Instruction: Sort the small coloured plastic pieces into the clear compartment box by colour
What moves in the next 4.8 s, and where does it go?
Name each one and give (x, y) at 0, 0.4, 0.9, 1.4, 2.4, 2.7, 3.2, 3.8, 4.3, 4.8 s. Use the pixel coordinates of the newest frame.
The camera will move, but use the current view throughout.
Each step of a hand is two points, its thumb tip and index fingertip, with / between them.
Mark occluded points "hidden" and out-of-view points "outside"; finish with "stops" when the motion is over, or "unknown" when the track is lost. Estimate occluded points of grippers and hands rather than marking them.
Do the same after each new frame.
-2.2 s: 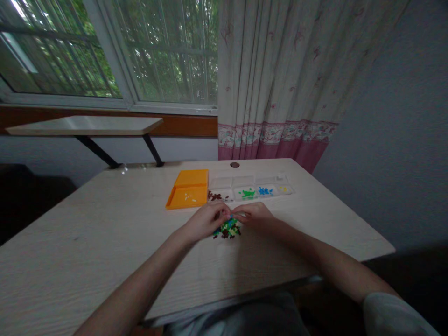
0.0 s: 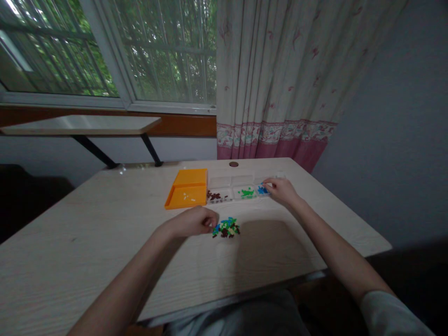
small green plastic piece: hidden hidden (222, 218) (231, 211) (246, 194) (248, 192) hidden hidden hidden hidden
left hand: (211, 230)/(213, 231) (211, 231)/(213, 231) (223, 223)/(219, 223) (231, 214)/(227, 215) (214, 236)/(210, 233) (210, 233)/(205, 233) (211, 220)/(208, 225) (222, 214)/(223, 216) (227, 216)/(228, 217) (228, 210)/(229, 211)
right hand: (265, 185)/(263, 184) (267, 186)/(266, 186) (252, 196)/(249, 195) (233, 214)/(233, 211) (248, 198)/(247, 194) (251, 195)/(250, 191) (254, 190)/(252, 187) (235, 215)/(232, 212) (235, 216)/(231, 215) (235, 213)/(234, 210)

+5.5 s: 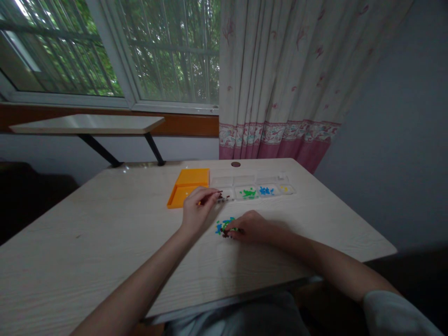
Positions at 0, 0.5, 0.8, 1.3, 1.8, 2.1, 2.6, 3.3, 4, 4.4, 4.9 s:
small dark brown plastic piece: hidden (228, 227) (234, 212) (235, 211) (228, 202) (218, 193) (218, 194) hidden hidden hidden hidden
small pale yellow plastic piece: hidden hidden hidden hidden hidden hidden hidden hidden (236, 212) (224, 200) (221, 195)
left hand: (217, 195)/(218, 194) (216, 194)/(215, 194) (217, 195)/(217, 195) (234, 213)/(233, 214) (226, 205)/(226, 204) (217, 197)/(218, 195) (216, 197)/(217, 194) (219, 198)/(220, 195) (233, 215)/(235, 212) (223, 203)/(224, 200) (219, 200)/(219, 197)
right hand: (232, 234)/(226, 233) (233, 228)/(228, 226) (236, 214)/(234, 212) (238, 212)/(236, 210) (239, 217)/(237, 214) (244, 234)/(236, 231) (242, 235)/(236, 235) (238, 215)/(238, 218) (237, 211)/(237, 214) (239, 222)/(243, 221) (243, 233)/(241, 229)

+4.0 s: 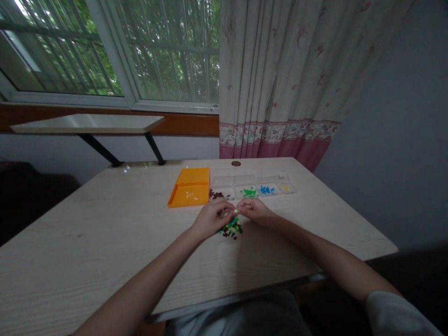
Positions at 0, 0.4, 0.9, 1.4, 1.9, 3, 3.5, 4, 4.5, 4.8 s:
small pale yellow plastic piece: (236, 211) (225, 199) (221, 194) (198, 193) hidden hidden hidden hidden hidden hidden
small dark brown plastic piece: hidden hidden hidden hidden (238, 217) (235, 216) (223, 198) (221, 196) (216, 192) hidden
left hand: (233, 214)/(235, 211) (223, 202)/(224, 199) (219, 199)/(220, 196) (198, 194)/(198, 194) (217, 205)/(218, 206) (230, 218)/(234, 218) (220, 201)/(221, 198) (219, 200)/(220, 197) (215, 193)/(214, 192) (227, 208)/(228, 206)
right hand: (238, 210)/(237, 213) (239, 221)/(243, 220) (244, 232)/(242, 229) (245, 229)/(242, 228) (240, 219)/(240, 218) (236, 218)/(237, 215) (239, 223)/(239, 221) (240, 223)/(239, 220) (240, 221)/(241, 220) (237, 212)/(238, 214)

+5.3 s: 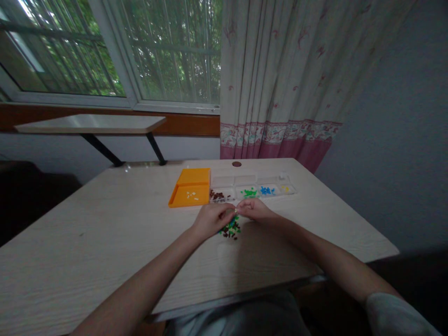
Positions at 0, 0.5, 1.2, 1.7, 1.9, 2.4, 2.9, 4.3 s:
small pale yellow plastic piece: (236, 210) (226, 201) (221, 197) (206, 191) (193, 189) hidden hidden hidden
small green plastic piece: hidden hidden hidden hidden hidden (238, 226) (253, 192) hidden
left hand: (233, 214)/(234, 211) (224, 206)/(224, 201) (219, 200)/(219, 197) (206, 193)/(205, 190) (195, 191)/(192, 190) (201, 198)/(202, 197) (216, 220)/(219, 222) (229, 211)/(229, 213)
right hand: (237, 211)/(237, 213) (239, 221)/(242, 219) (244, 230)/(238, 228) (245, 229)/(240, 229) (245, 230)/(240, 230) (244, 230)/(239, 231) (255, 195)/(253, 193) (238, 211)/(237, 209)

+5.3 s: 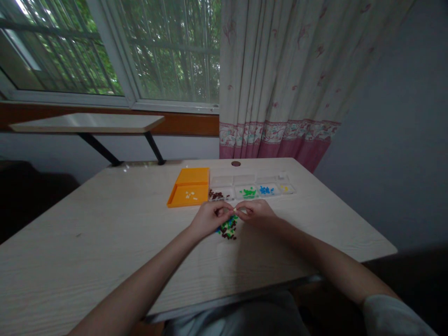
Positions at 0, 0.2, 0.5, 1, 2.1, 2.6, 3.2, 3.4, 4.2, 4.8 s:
small pale yellow plastic piece: (235, 210) (235, 211) (232, 208) (223, 198) (191, 189) hidden hidden hidden hidden hidden
small green plastic piece: hidden hidden hidden hidden hidden (232, 213) (231, 210) (231, 210) (241, 200) (248, 193)
left hand: (233, 212)/(232, 213) (232, 214)/(232, 213) (229, 210)/(228, 211) (221, 201)/(221, 200) (191, 189)/(189, 190) (221, 209)/(222, 209) (228, 212)/(227, 212) (229, 212)/(228, 213) (223, 220)/(220, 220) (216, 220)/(220, 220)
right hand: (237, 212)/(236, 210) (237, 214)/(236, 212) (238, 213)/(235, 209) (239, 218)/(232, 216) (235, 221)/(233, 220) (234, 215)/(234, 216) (235, 213)/(233, 211) (234, 213)/(234, 211) (243, 203)/(242, 201) (251, 194)/(250, 193)

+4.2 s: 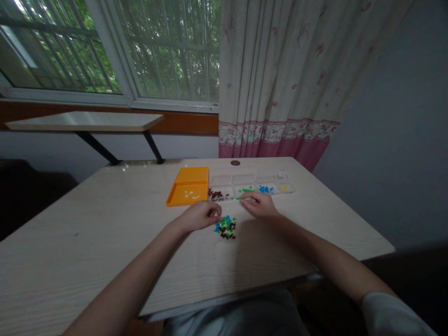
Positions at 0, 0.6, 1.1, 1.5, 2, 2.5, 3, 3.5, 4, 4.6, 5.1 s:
small green plastic piece: (240, 199) (248, 191) hidden hidden hidden hidden hidden hidden hidden hidden hidden
small green plastic piece: hidden hidden hidden hidden (231, 208) (237, 202) (246, 193) (247, 192) hidden hidden hidden
small green plastic piece: hidden hidden hidden hidden hidden hidden hidden hidden (217, 219) (223, 213) (230, 214)
left hand: (222, 219)/(219, 219) (216, 218)/(219, 219) (214, 220)/(217, 221) (220, 214)/(219, 217) (229, 208)/(228, 212) (222, 216)/(215, 216) (216, 217)/(216, 218) (214, 219)/(219, 219) (213, 220)/(218, 220) (225, 213)/(220, 218) (232, 213)/(227, 219)
right hand: (242, 201)/(241, 200) (250, 192)/(249, 191) (256, 187)/(255, 187) (252, 190)/(249, 189) (233, 211)/(232, 209) (239, 204)/(238, 203) (249, 195)/(248, 193) (249, 194)/(248, 193) (255, 187)/(254, 187) (240, 206)/(236, 204) (234, 215)/(232, 213)

